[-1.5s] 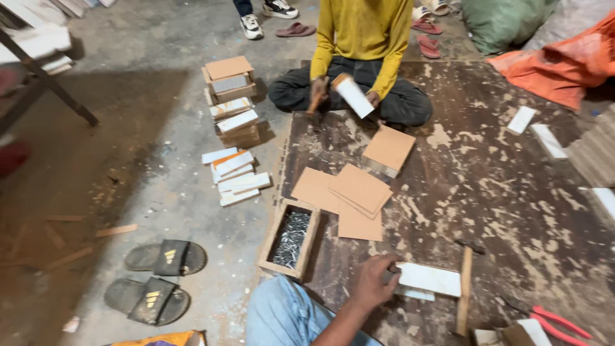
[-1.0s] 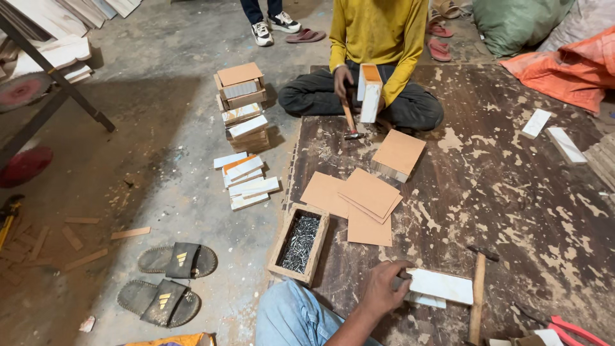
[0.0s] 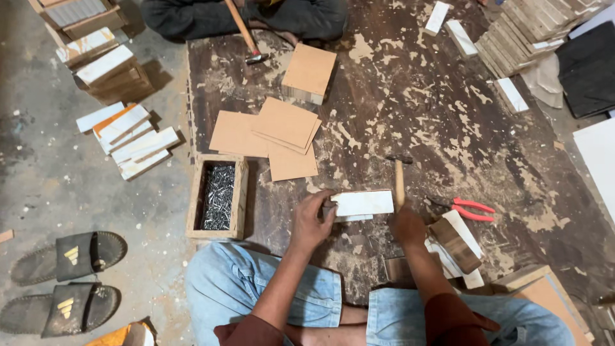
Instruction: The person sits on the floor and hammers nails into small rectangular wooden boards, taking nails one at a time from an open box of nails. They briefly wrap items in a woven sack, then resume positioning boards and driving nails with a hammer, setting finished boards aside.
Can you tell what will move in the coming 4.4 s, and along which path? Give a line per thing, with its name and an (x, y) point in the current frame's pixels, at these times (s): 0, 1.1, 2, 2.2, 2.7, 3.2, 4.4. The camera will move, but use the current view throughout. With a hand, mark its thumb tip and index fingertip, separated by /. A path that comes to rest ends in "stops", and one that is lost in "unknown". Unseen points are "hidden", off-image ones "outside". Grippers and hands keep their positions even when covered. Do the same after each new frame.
wooden-handled hammer: (400, 190) (361, 234) (338, 185) (338, 185) (336, 186) (333, 188) (367, 239)
left hand: (334, 208)/(331, 192) (336, 213)/(333, 191) (337, 218)/(323, 191) (342, 226)/(332, 190) (349, 224)/(330, 187) (351, 224)/(334, 189) (348, 227)/(344, 194)
right hand: (393, 203)/(404, 196) (380, 283)/(383, 252) (352, 221)/(359, 198) (354, 221)/(356, 198) (358, 221)/(357, 197) (356, 220)/(356, 200) (389, 290)/(396, 259)

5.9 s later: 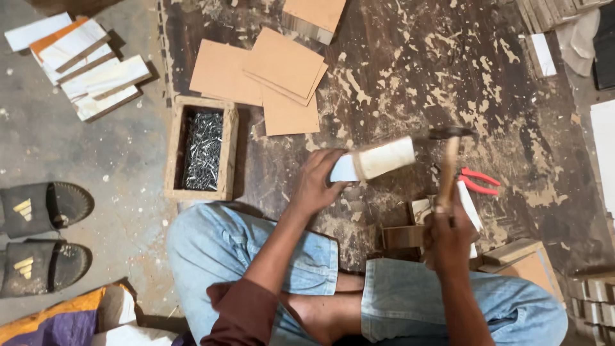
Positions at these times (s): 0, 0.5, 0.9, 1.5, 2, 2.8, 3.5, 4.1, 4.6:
wooden-handled hammer: (449, 173) (433, 182) (412, 153) (411, 150) stops
small wooden box with white sides and tan panel: (375, 161) (345, 153) (346, 153) (362, 155) (367, 165) (367, 162) (363, 139) (351, 137) (353, 136)
left hand: (345, 182)/(344, 150) (346, 186)/(353, 170) (304, 180)/(299, 150) (332, 172)/(333, 160) (338, 164)/(338, 159) (341, 177)/(339, 167) (327, 157)/(331, 145) (198, 145)/(201, 136) (320, 164)/(330, 157)
right hand: (439, 211)/(440, 199) (417, 211)/(418, 201) (386, 186)/(399, 164) (394, 180)/(400, 166) (381, 177)/(374, 169) (380, 182)/(373, 171) (369, 169)/(384, 149) (369, 169)/(371, 149) (393, 175)/(406, 158)

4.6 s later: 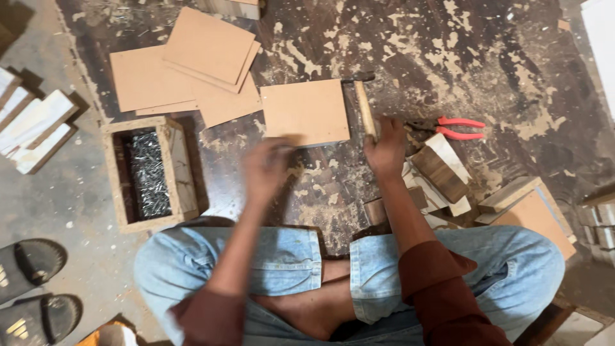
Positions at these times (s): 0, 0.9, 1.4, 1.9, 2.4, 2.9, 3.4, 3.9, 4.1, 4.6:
wooden-handled hammer: (365, 113) (361, 171) (370, 170) (350, 170) (367, 165) (347, 165) (349, 163) (346, 166) (342, 168) (320, 172)
left hand: (278, 152)/(285, 142) (333, 141)/(335, 120) (330, 145)/(331, 118) (320, 146)/(322, 109) (243, 137)/(236, 120) (155, 166)/(155, 163) (191, 152)/(186, 136) (287, 144)/(294, 137) (290, 145)/(296, 138) (293, 146)/(287, 126)
right hand: (365, 140)/(375, 119) (361, 204)/(363, 203) (365, 208)/(367, 203) (359, 204)/(361, 202) (364, 193)/(360, 199) (350, 193)/(349, 202) (349, 193)/(345, 200) (345, 198)/(342, 202) (341, 201)/(339, 203) (331, 204)/(336, 203)

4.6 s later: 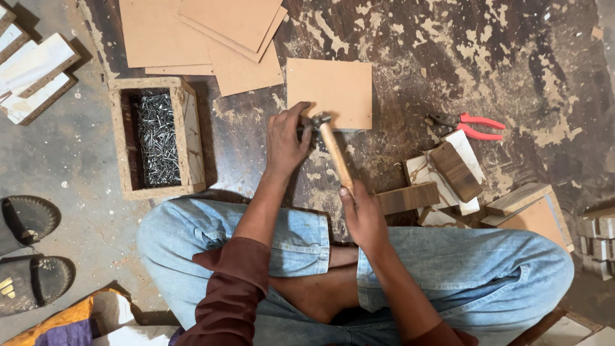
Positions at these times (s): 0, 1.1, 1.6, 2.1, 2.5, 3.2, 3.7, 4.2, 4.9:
wooden-handled hammer: (335, 157) (334, 156) (422, 104) stops
small wooden box with white sides and tan panel: (330, 94) (332, 94) (333, 96) (402, 106) (575, 114) (537, 232) (556, 227) stops
white laminated wood strip: (46, 65) (46, 65) (46, 65) (46, 65) (46, 65) (46, 65) (46, 65) (46, 65) (87, 83)
left hand: (310, 127)/(306, 104) (299, 130)/(299, 110) (305, 123)/(289, 104) (316, 146)/(316, 107) (305, 140)/(309, 122) (312, 146)/(314, 135) (282, 133)/(278, 116) (184, 106)/(167, 92) (97, 116)/(50, 85)
right hand: (345, 191)/(348, 189) (345, 180)/(347, 178) (365, 126)/(383, 111) (435, 133)/(462, 109) (558, 159)/(599, 142) (532, 274)/(535, 262) (584, 204)/(596, 197) (310, 161)/(306, 147) (276, 89)/(277, 49)

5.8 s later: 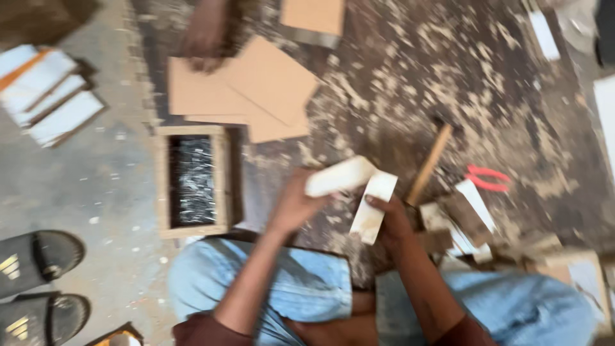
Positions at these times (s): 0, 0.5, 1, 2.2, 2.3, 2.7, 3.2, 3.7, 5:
white laminated wood strip: (338, 178) (344, 192) (346, 189) (349, 191) (350, 190) (328, 182) (350, 189) (346, 187) (351, 195)
white laminated wood strip: (374, 207) (394, 195) (408, 194) (349, 133) stops
thin tan board sheet: (274, 80) (274, 80) (274, 80) (274, 80) (274, 80) (274, 71) (326, 64) (370, 143) (391, 128)
left hand: (334, 195)/(323, 171) (331, 201)/(331, 181) (328, 201)/(330, 177) (329, 202)/(327, 176) (337, 201)/(325, 170) (326, 181)/(317, 166) (328, 189)/(317, 160) (323, 191)/(329, 180) (330, 204)/(341, 181)
right hand: (368, 198)/(362, 186) (395, 190)/(384, 180) (423, 178)/(408, 171) (366, 143)/(362, 126) (358, 139)/(356, 119) (290, 115)/(294, 93) (375, 80)/(373, 64) (402, 169)/(406, 152) (407, 168)/(411, 153)

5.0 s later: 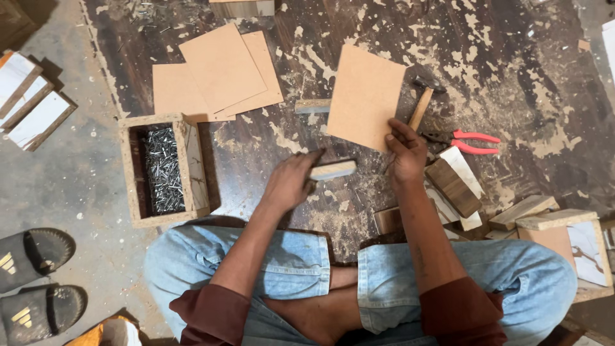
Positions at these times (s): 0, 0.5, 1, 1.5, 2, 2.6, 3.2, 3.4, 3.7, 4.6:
thin tan board sheet: (366, 97) (334, 120) (328, 125) stops
left hand: (309, 181)/(318, 157) (306, 176)/(304, 164) (307, 172)/(300, 153) (303, 169)/(300, 157) (304, 166)/(303, 158) (299, 165)/(302, 156) (165, 149)/(167, 146) (160, 153)/(162, 151) (156, 153)/(150, 143) (346, 157)/(356, 147)
right hand: (388, 138)/(392, 122) (363, 149)/(364, 133) (354, 152)/(354, 138) (353, 165)/(353, 147) (360, 162)/(354, 153) (365, 160)/(357, 152) (363, 157)/(358, 152) (364, 161)/(356, 151) (363, 164)/(354, 151) (364, 166)/(357, 156)

